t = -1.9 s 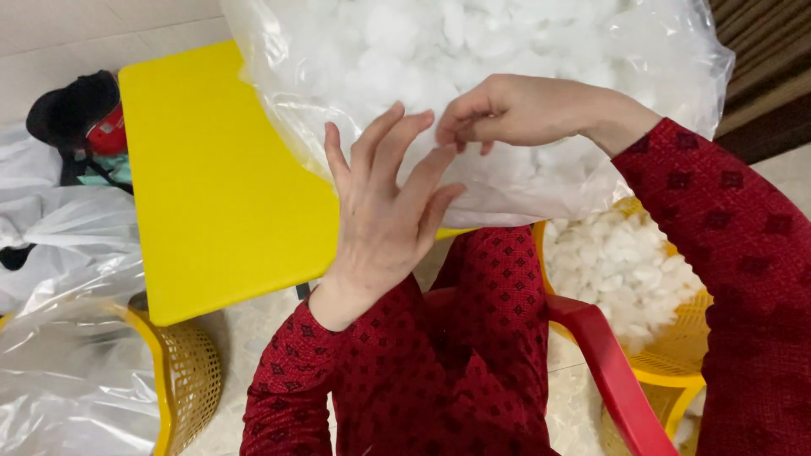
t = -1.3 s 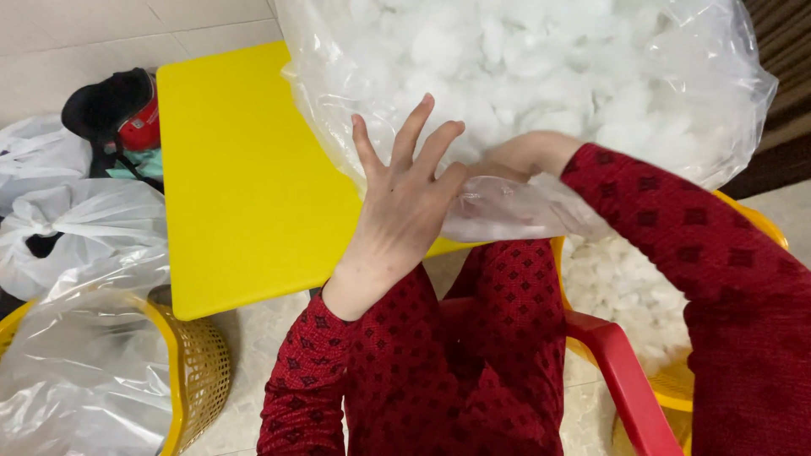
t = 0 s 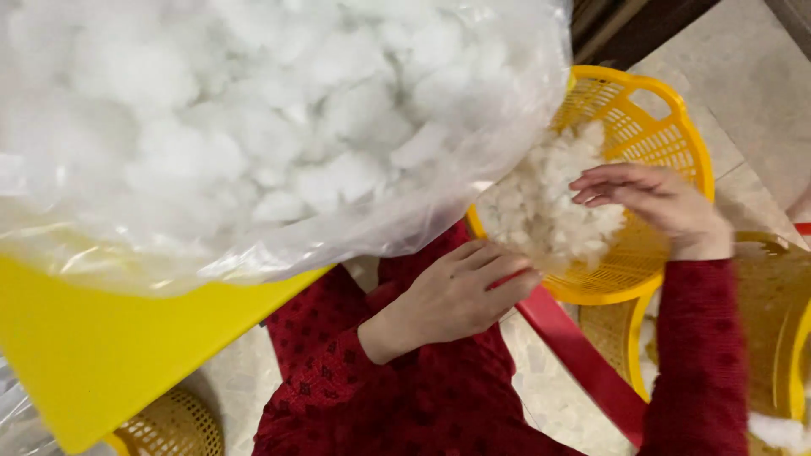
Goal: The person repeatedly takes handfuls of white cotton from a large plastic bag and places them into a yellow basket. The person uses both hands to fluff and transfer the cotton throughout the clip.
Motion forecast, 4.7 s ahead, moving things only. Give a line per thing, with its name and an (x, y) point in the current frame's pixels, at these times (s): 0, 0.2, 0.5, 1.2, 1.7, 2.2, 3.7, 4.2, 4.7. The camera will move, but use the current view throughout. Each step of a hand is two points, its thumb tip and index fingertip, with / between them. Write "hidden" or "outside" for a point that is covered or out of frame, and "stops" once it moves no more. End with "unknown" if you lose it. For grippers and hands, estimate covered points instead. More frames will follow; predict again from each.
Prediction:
handful of white cotton: hidden hidden hidden hidden (620, 187) (641, 187) (64, 156) (222, 133) hidden
left hand: (511, 295)/(534, 274) (536, 272)/(552, 254) (554, 239)/(560, 224) (547, 212)/(548, 200) (621, 207)/(590, 156) (644, 221)/(638, 149) (155, 178)/(111, 135) (251, 174)/(225, 106) (246, 194)/(277, 147)
right hand: (617, 194)/(591, 177) (564, 208)/(556, 199) (522, 194)/(545, 166) (511, 215)/(504, 202) (618, 213)/(659, 161) (640, 222)/(683, 156) (403, 209)/(361, 149) (317, 191)/(283, 123) (358, 205)/(319, 160)

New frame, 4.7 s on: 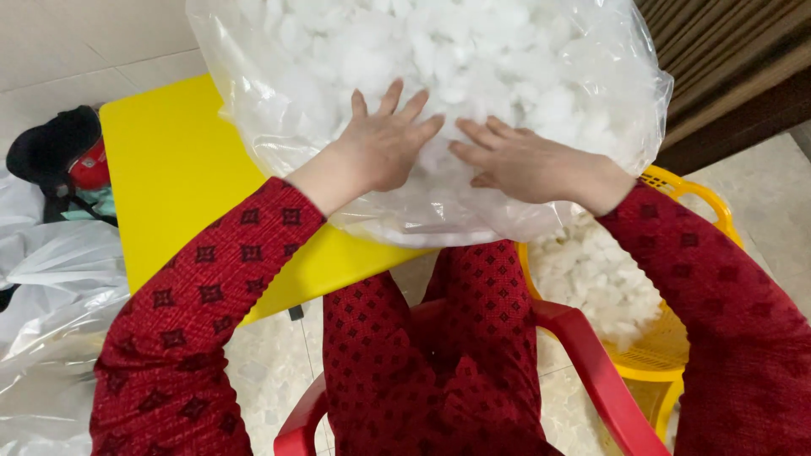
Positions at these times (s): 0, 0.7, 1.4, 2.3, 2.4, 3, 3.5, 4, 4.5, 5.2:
handful of white cotton: hidden hidden hidden hidden hidden hidden hidden (656, 272) (622, 289) (422, 93)
left hand: (394, 152)/(429, 122) (389, 203)/(388, 179) (406, 167)/(410, 124) (644, 226)/(686, 203) (674, 330)/(713, 309) (607, 257)/(611, 241) (596, 258)/(593, 248) (609, 248)/(603, 237) (588, 288)/(608, 261) (340, 129)/(346, 84)
right hand: (479, 188)/(453, 144) (495, 182)/(484, 181) (492, 164)/(480, 145) (739, 186)/(774, 91) (743, 202)/(780, 141) (588, 270)/(623, 252) (557, 275)/(561, 264) (678, 282)/(671, 270) (639, 277)/(617, 263) (449, 89)/(443, 75)

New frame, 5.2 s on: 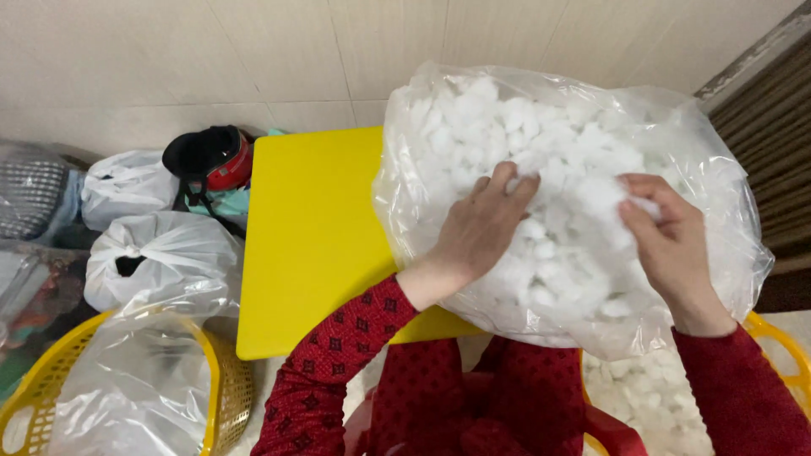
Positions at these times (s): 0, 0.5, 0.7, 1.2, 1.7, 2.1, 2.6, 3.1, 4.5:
handful of white cotton: hidden hidden hidden hidden hidden hidden outside (759, 451) outside
left hand: (508, 214)/(528, 180) (497, 229)/(500, 217) (479, 242)/(475, 240) (550, 270)/(574, 215) outside outside/(721, 451) outside/(700, 448) (708, 425)/(700, 400) (675, 293)/(712, 284)
right hand: (621, 203)/(615, 190) (544, 247)/(533, 214) (568, 263)/(560, 246) (611, 293)/(600, 241) outside outside outside/(682, 452) outside outside

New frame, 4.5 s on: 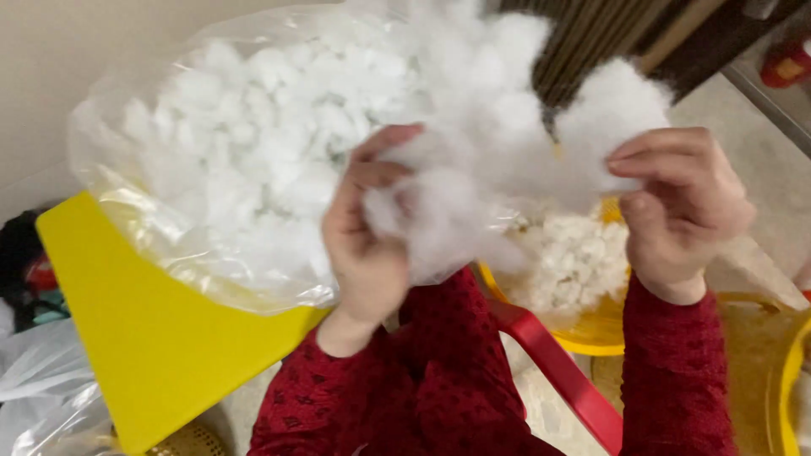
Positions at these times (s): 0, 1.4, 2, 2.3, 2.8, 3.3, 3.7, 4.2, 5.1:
large clear plastic bag of cotton: (291, 158) (291, 158) (344, 143) (343, 147) (375, 159) (363, 153) (362, 152) (372, 156) (359, 159)
left hand: (391, 214)/(404, 193) (428, 229)/(450, 171) (403, 190)/(426, 144) (383, 179)/(386, 112) (352, 216)/(341, 187) (349, 212)/(338, 179) (332, 171)/(303, 97) (329, 178)/(311, 123) (292, 192)/(280, 127)
right hand: (630, 184)/(629, 167) (471, 210)/(452, 182) (482, 121)/(484, 121) (406, 134)/(399, 99) (462, 107)/(442, 80) (394, 115)/(381, 93) (352, 172)/(337, 140) (352, 38)/outside (384, 230)/(355, 180)

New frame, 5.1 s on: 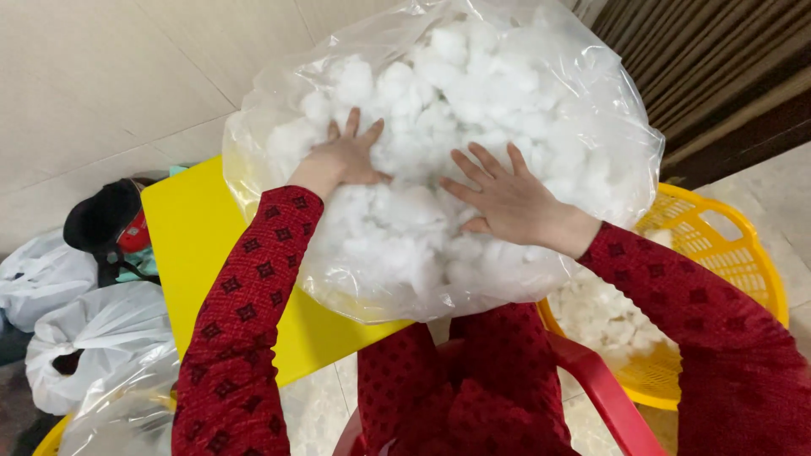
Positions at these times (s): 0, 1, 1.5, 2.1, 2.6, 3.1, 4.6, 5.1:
large clear plastic bag of cotton: (437, 158) (411, 141) stops
handful of white cotton: hidden hidden hidden hidden (663, 286) (667, 258) hidden hidden
left hand: (380, 180)/(377, 118) (644, 334)/(676, 314) (597, 298)/(598, 288) (588, 306)/(587, 300) (617, 289)/(609, 276) (663, 260)/(663, 245) (428, 169)/(407, 89) (429, 201)/(423, 141)
right hand: (467, 227)/(445, 175) (667, 235)/(666, 211) (587, 307)/(610, 282) (559, 318)/(561, 306) (695, 285)/(691, 279) (737, 285)/(730, 278) (458, 139)/(472, 63) (449, 190)/(439, 124)

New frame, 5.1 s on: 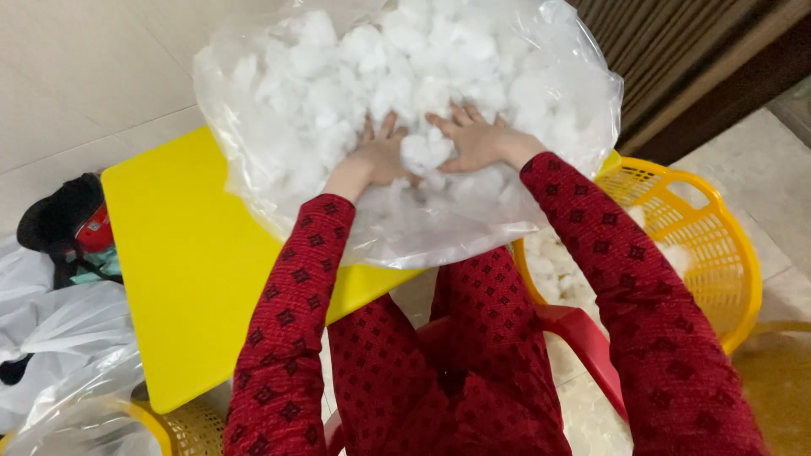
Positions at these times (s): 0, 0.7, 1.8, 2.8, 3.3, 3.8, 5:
handful of white cotton: hidden hidden (625, 281) (430, 108) hidden hidden hidden
left hand: (421, 189)/(413, 129) (673, 292)/(707, 261) (624, 277)/(624, 255) (428, 121)/(426, 86) (405, 175)/(403, 122) (475, 138)/(495, 110) (570, 281)/(569, 264)
right hand: (441, 176)/(428, 111) (650, 231)/(637, 195) (649, 288)/(636, 286) (455, 131)/(441, 99) (415, 165)/(405, 120) (613, 148)/(635, 116) (566, 290)/(569, 286)

